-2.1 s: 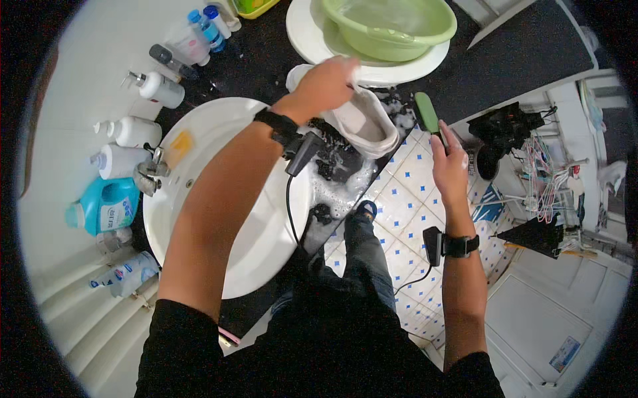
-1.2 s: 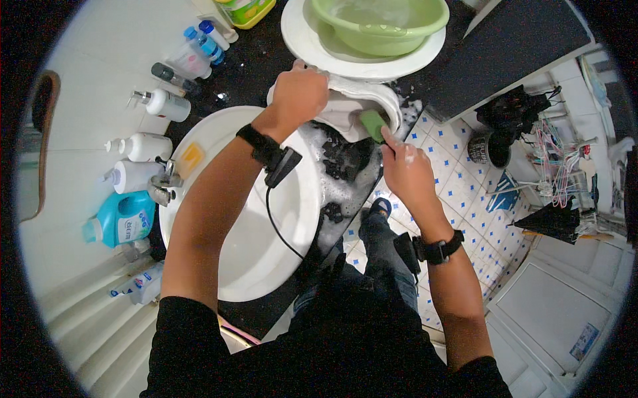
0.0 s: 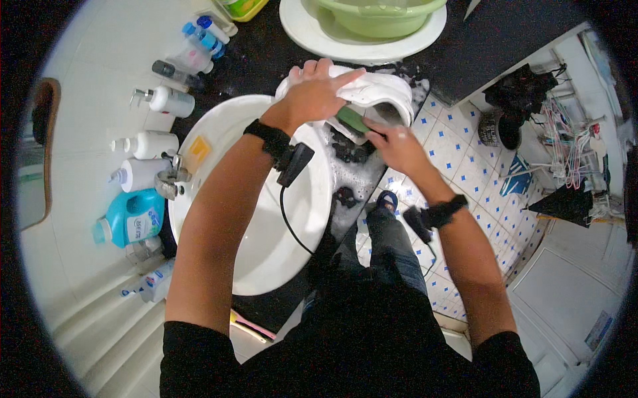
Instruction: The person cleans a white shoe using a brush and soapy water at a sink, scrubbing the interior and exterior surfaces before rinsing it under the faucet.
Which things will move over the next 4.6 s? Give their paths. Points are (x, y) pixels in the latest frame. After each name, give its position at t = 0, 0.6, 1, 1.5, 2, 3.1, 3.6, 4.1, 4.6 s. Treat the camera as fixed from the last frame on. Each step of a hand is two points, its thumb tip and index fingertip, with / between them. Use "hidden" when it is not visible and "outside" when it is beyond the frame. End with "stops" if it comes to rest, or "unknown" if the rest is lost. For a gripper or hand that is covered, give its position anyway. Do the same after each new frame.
white shoe: (357, 96) (352, 98) (352, 99) (350, 100) (353, 95) (356, 92) (352, 93) (346, 91) (338, 97)
green scrub brush: (354, 120) (347, 123) (352, 129) (353, 130) (342, 121) (345, 118) (357, 132) (352, 56) (336, 66)
left hand: (338, 100)/(364, 73) (332, 100)/(362, 75) (328, 99)/(361, 79) (328, 92)/(362, 78) (329, 87)/(366, 74) (334, 94)/(367, 78) (338, 91)/(367, 76) (319, 91)/(327, 57) (314, 105)/(307, 57)
right hand: (363, 134)/(359, 123) (360, 138)/(353, 123) (367, 145)/(362, 128) (363, 144)/(356, 127) (355, 140)/(349, 122) (356, 138)/(351, 121) (377, 157)/(368, 126) (360, 102)/(376, 70) (362, 94)/(364, 68)

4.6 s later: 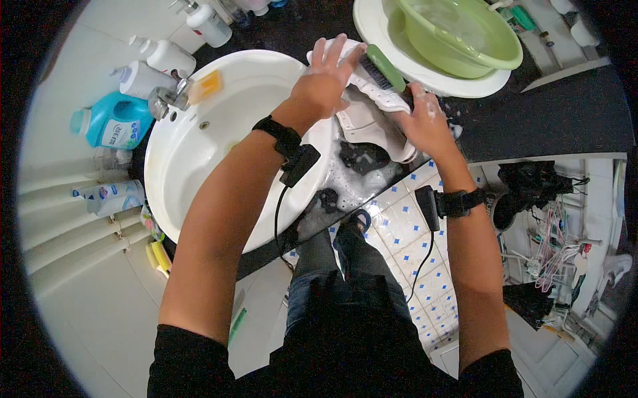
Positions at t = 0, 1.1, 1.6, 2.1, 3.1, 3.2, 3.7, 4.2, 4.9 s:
white shoe: (371, 99) (368, 100) (360, 102) (362, 100) (359, 99) (359, 99) (355, 99) stops
green scrub brush: (386, 70) (380, 68) (365, 75) (373, 68) (370, 67) (369, 66) (365, 70) (361, 74) (361, 73)
left hand: (344, 96)/(363, 47) (343, 87)/(353, 53) (332, 99)/(332, 91) (338, 94)/(335, 95) (334, 95)/(321, 65) (333, 93)/(321, 70) (331, 96)/(326, 86) (321, 106)/(324, 101) (330, 100)/(321, 93)
right hand: (396, 108)/(411, 85) (393, 106)/(404, 80) (383, 112)/(394, 86) (385, 104)/(398, 82) (381, 106)/(396, 83) (384, 106)/(395, 83) (376, 107)/(391, 85) stops

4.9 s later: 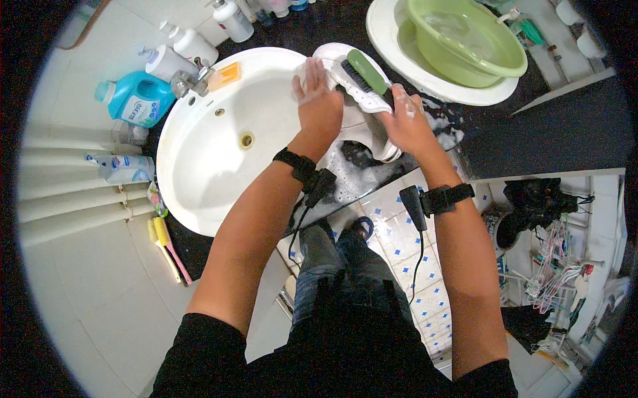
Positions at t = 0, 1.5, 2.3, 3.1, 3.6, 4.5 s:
green scrub brush: (367, 75) (384, 79) (392, 79) (371, 81) (370, 76) (366, 75)
left hand: (337, 99)/(329, 92) (229, 71)/(202, 54) (215, 110)/(214, 110) (212, 115)/(215, 113) (266, 112)/(268, 103) (335, 113)/(334, 111)
right hand: (379, 111)/(391, 90) (392, 115)/(404, 90) (395, 115)/(411, 92) (381, 119)/(394, 98) (379, 116)/(393, 93) (376, 115)/(391, 92)

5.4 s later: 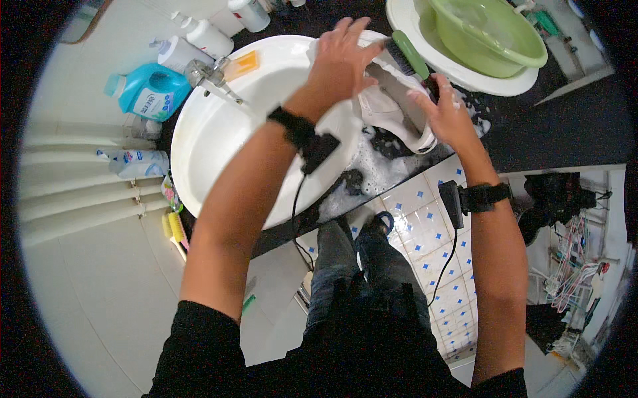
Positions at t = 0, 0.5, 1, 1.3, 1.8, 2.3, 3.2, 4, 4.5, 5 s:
white shoe: (389, 95) (393, 90) (398, 96) (398, 96) (406, 111) (412, 113) (416, 123) (411, 119) (413, 114) (424, 116)
green scrub brush: (411, 57) (388, 112) (369, 101) (369, 98) (378, 116) (385, 131) (379, 123) (389, 145) (397, 134) (394, 122)
left hand: (370, 61)/(371, 34) (363, 94)/(396, 60) (354, 104)/(402, 58) (353, 108)/(400, 63) (369, 111)/(407, 70) (375, 96)/(413, 68) (379, 101)/(415, 73) (375, 97)/(410, 65) (385, 99)/(415, 64) (390, 102)/(418, 69)
right hand: (415, 93)/(432, 77) (400, 140)/(406, 120) (372, 123)/(379, 115) (368, 121)/(376, 106) (384, 140)/(387, 119) (386, 156)/(395, 134) (382, 151)/(385, 126) (388, 171)/(394, 147) (395, 154)/(400, 134) (394, 146)/(397, 124)

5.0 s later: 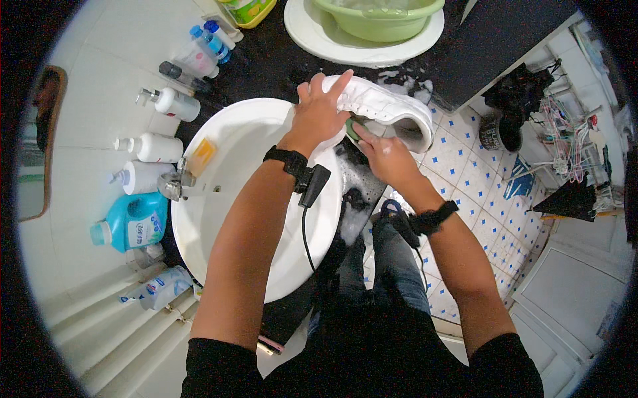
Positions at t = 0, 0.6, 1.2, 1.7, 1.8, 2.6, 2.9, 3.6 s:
white shoe: (375, 109) (369, 118) (364, 127) (354, 129) stops
green scrub brush: (355, 130) (406, 150) (399, 97) (369, 105) (372, 103) (372, 96) (368, 96) (364, 100)
left hand: (341, 115)/(347, 74) (334, 126)/(338, 79) (337, 133)/(336, 86) (336, 149)/(334, 139) (339, 148)/(338, 140) (338, 149)/(337, 137) (336, 149)/(334, 132) (330, 136)/(327, 139)
right hand: (366, 149)/(358, 130) (417, 176)/(420, 144) (398, 147)/(412, 121) (385, 151)/(395, 110) (385, 144)/(394, 109) (385, 135)/(395, 110) (384, 136)/(394, 109) (378, 142)/(390, 109)

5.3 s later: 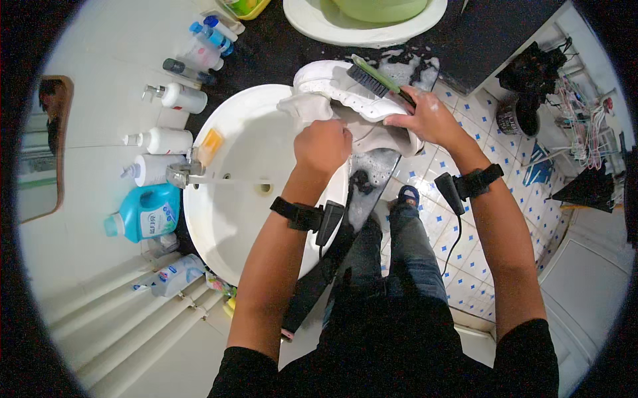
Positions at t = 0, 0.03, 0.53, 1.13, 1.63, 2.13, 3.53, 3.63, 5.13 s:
green scrub brush: (375, 78) (375, 77) (367, 88) (376, 79) (367, 86) (376, 77) (414, 76) (424, 90) (351, 109)
left hand: (340, 135)/(341, 134) (340, 133)/(339, 136) (331, 134)/(333, 133) (347, 129)/(342, 123) (345, 128)/(344, 125) (243, 181)/(247, 181) (307, 84)/(300, 78) (302, 81)/(293, 60) (340, 109)/(347, 69)
right hand: (385, 123)/(397, 96) (385, 123)/(397, 96) (381, 132)/(391, 95) (384, 126)/(399, 96) (379, 133)/(392, 98) (383, 123)/(396, 95) (428, 102)/(429, 97) (445, 115)/(440, 92) (371, 125)/(370, 113)

